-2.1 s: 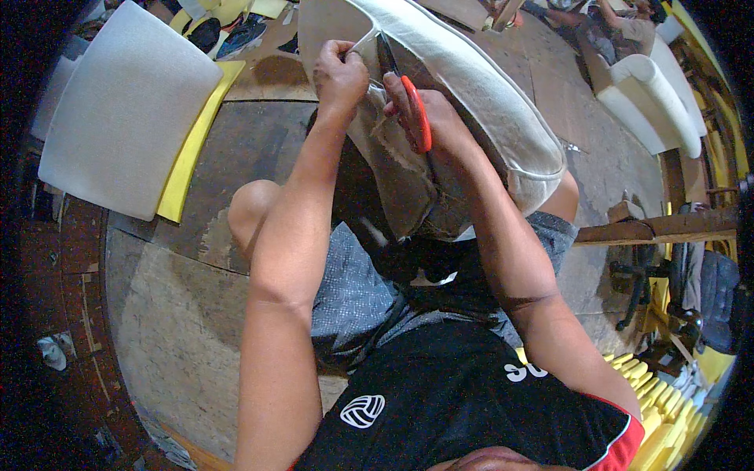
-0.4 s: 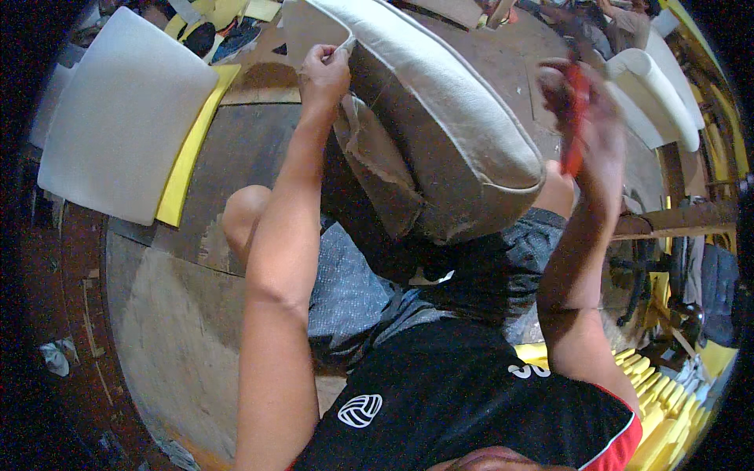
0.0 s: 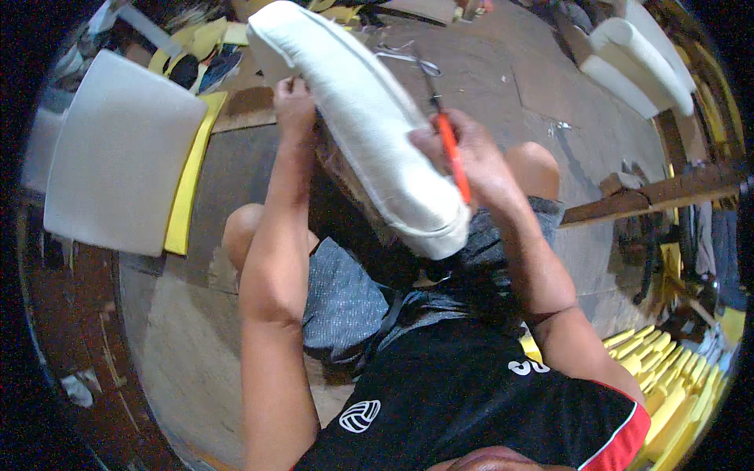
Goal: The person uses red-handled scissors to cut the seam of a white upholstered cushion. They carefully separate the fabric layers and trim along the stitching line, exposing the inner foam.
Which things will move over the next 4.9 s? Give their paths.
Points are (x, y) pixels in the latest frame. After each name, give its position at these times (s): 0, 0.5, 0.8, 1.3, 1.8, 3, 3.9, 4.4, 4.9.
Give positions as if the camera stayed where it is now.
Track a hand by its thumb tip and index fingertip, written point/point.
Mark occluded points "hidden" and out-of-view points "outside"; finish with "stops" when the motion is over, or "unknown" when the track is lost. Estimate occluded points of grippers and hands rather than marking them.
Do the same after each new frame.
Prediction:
red-handled scissors: (444, 127) (462, 163) (537, 167) (524, 146) (540, 169) (493, 221) stops
white upholstered cushion: (365, 130) (403, 128) (465, 148) (454, 136) (460, 148) (430, 178) stops
left hand: (301, 76)/(295, 77) (390, 64)/(387, 65) (445, 125)/(439, 113) (432, 107)/(430, 100) (456, 150)/(453, 142) (478, 162)/(474, 163) (477, 168)/(475, 163) (476, 169)/(475, 165) (482, 170)/(476, 169)
right hand: (414, 138)/(431, 131) (439, 157)/(444, 153) (520, 156)/(511, 159) (503, 139)/(495, 143) (524, 164)/(521, 165) (495, 211)/(466, 227) (497, 202)/(463, 225) (499, 199)/(466, 221) (500, 203)/(469, 227)

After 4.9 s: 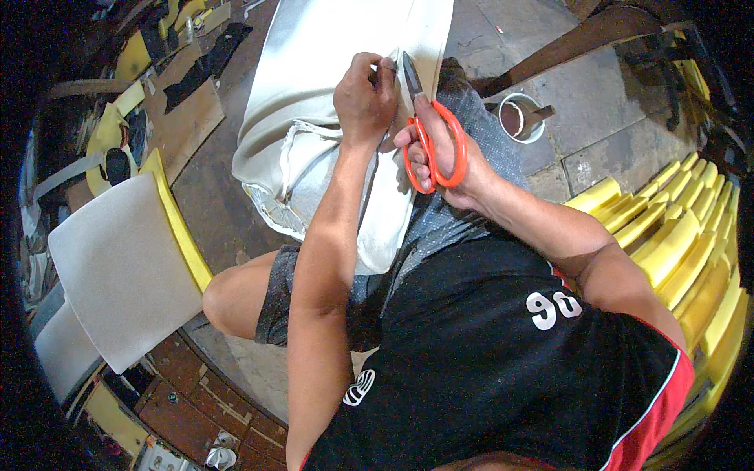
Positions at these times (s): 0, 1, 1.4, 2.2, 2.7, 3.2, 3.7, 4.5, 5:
red-handled scissors: (425, 120) (419, 115) (418, 112) (416, 108) (414, 106) (413, 106) (413, 93) (414, 85) (414, 85)
left hand: (389, 63)/(381, 67) (378, 59)/(372, 63) (371, 59)/(366, 61) (369, 59)/(363, 63) (367, 59)/(362, 65) (362, 59)/(358, 65) stops
right hand: (426, 97)/(406, 146) (420, 88)/(401, 136) (420, 84)/(398, 135) (417, 81)/(399, 128) (416, 76)/(392, 125) (412, 81)/(393, 129) (412, 64)/(392, 111) (415, 57)/(389, 103) (412, 60)/(392, 102)

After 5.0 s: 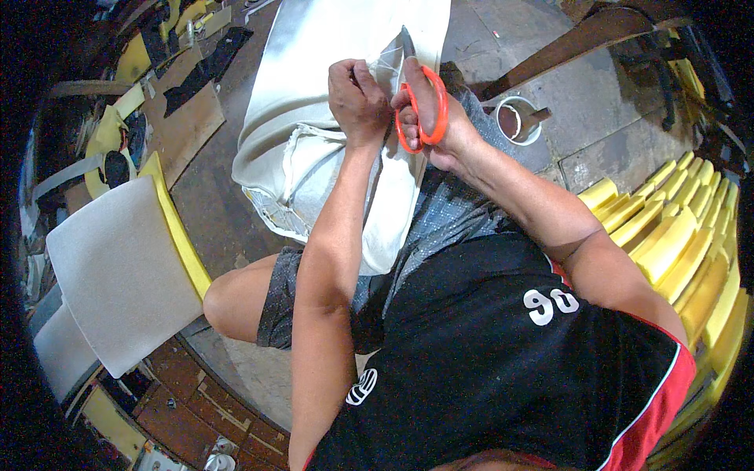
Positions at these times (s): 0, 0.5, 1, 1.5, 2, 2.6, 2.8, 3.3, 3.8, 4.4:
red-handled scissors: (416, 87) (416, 81) (415, 80) (415, 77) (414, 77) (417, 81) (423, 90) (415, 74) (419, 68) (415, 66)
left hand: (366, 60)/(357, 67) (359, 61)/(355, 68) (360, 60)/(355, 67) (355, 63)/(352, 69) (350, 65)/(347, 68) stops
right hand: (414, 62)/(394, 104) (418, 56)/(392, 100) (415, 54)/(394, 96) (416, 50)/(388, 95) (411, 52)/(392, 97) (407, 66)/(397, 106) (418, 76)/(403, 111) (414, 48)/(392, 94) (417, 44)/(396, 85) (411, 40)/(391, 83)

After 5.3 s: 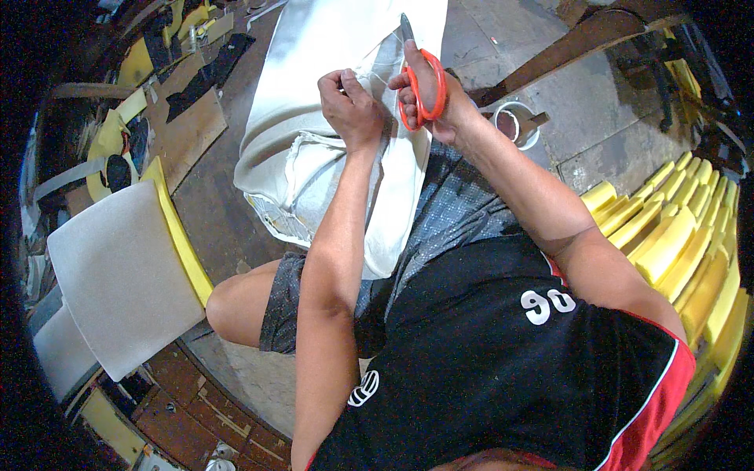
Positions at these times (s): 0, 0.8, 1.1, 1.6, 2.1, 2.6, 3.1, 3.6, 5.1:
red-handled scissors: (417, 71) (420, 65) (418, 66) (417, 62) (417, 63) (420, 59) (418, 58) (417, 56) (464, 142)
left hand: (348, 71)/(346, 77) (347, 71)/(344, 76) (348, 71)/(345, 77) (348, 71)/(345, 76) (345, 72)/(343, 77) (343, 71)/(342, 76) (343, 73)/(342, 78) (345, 70)/(344, 76) (383, 128)/(373, 101)
right hand: (418, 41)/(393, 87) (418, 40)/(398, 83) (413, 40)/(397, 83) (410, 42)/(398, 80) (412, 36)/(394, 80) (409, 39)/(401, 75) (413, 32)/(396, 73) (410, 32)/(398, 71) (455, 122)/(438, 148)

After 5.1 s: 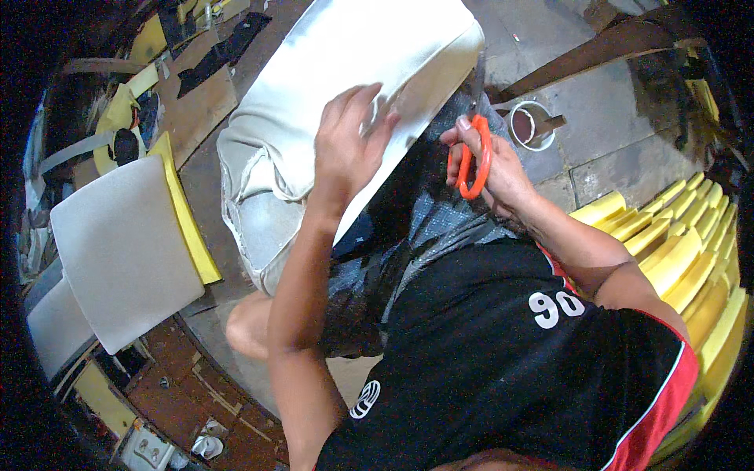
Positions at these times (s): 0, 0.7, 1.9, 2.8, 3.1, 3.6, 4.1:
red-handled scissors: (474, 139) (442, 136) (435, 124) (430, 123) (432, 119) (482, 103) (470, 102)
white upholstered cushion: (336, 124) (327, 126) (325, 125) (324, 123) (325, 115) (319, 91) (318, 90)
left hand: (390, 118)/(381, 90) (393, 60)/(389, 61) (393, 61)/(386, 65) (389, 61)/(384, 65) (393, 66)/(385, 68) (394, 64)/(387, 63) (402, 65)/(398, 59)
right hand: (465, 117)/(446, 143) (447, 107)/(422, 158) (445, 81)/(424, 135) (439, 82)/(409, 132) (440, 79)/(415, 123) (477, 77)/(457, 108) (463, 87)/(454, 109)

